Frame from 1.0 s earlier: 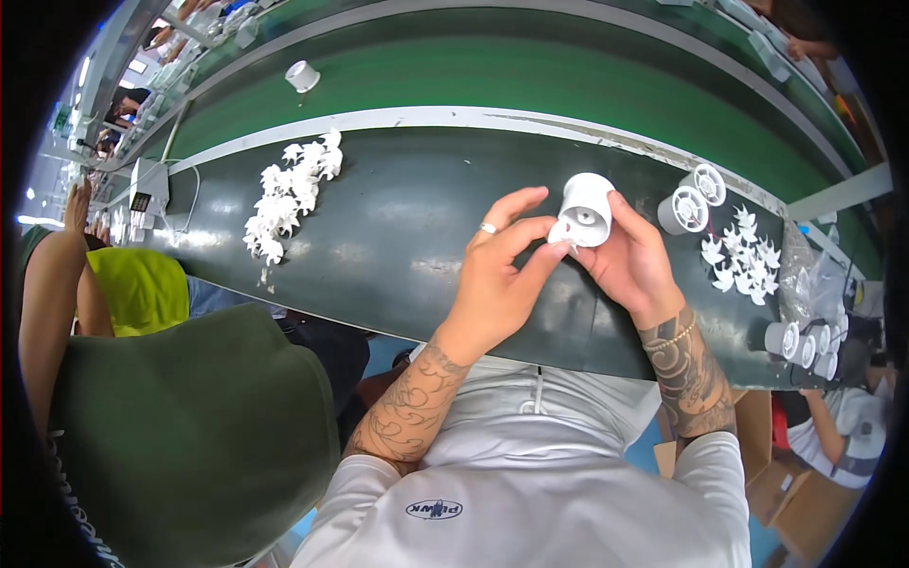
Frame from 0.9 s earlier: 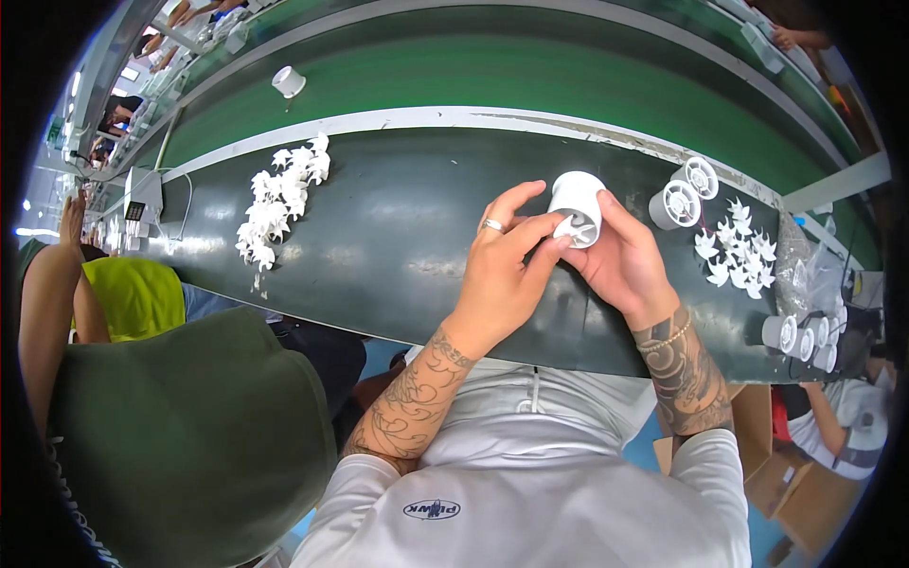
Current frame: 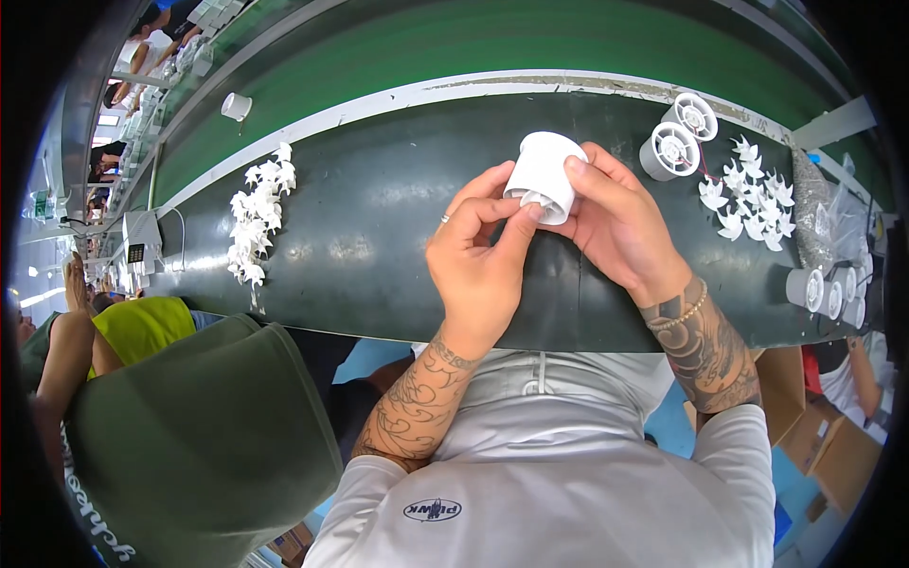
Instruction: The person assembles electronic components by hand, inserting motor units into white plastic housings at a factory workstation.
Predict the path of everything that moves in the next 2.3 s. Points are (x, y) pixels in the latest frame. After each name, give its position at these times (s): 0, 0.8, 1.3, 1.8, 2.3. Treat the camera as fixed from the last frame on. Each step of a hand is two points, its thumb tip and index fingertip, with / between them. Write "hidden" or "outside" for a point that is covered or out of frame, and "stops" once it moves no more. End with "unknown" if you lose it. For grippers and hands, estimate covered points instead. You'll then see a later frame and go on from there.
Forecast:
white cylindrical plastic housing: (544, 176) (547, 174) (550, 187) (545, 196) (525, 197)
small white fan impeller: (535, 204) (537, 193) (544, 212) (543, 221) hidden
left hand: (536, 208)/(524, 203) (543, 213)/(520, 158) (546, 213)/(531, 157) (531, 228)/(524, 160) (510, 224)/(479, 153)
right hand: (577, 157)/(544, 153) (575, 151)/(540, 152) (579, 156)/(541, 157) (569, 168)/(531, 166) (554, 181)/(537, 177)

